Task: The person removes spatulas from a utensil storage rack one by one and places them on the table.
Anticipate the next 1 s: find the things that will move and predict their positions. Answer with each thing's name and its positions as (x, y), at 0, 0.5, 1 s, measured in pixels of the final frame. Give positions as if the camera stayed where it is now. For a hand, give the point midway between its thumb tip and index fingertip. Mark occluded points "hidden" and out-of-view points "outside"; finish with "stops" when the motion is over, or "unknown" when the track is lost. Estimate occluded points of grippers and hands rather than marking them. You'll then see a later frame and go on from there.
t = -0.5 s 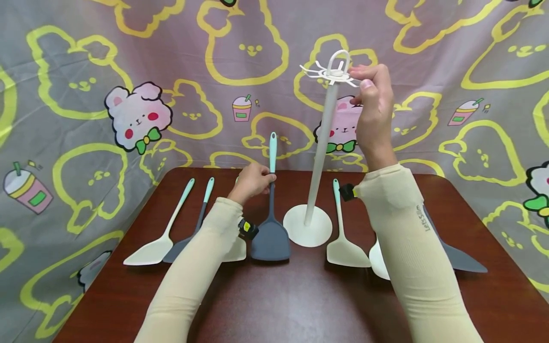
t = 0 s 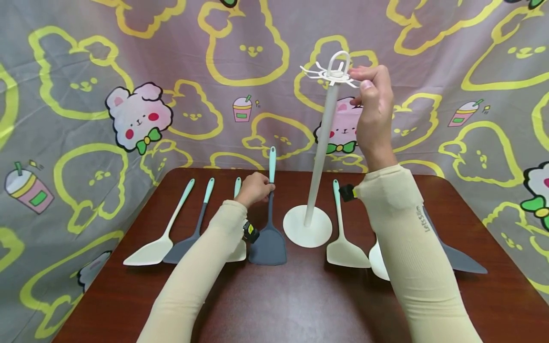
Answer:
left hand: (273, 190) (269, 198) (269, 201)

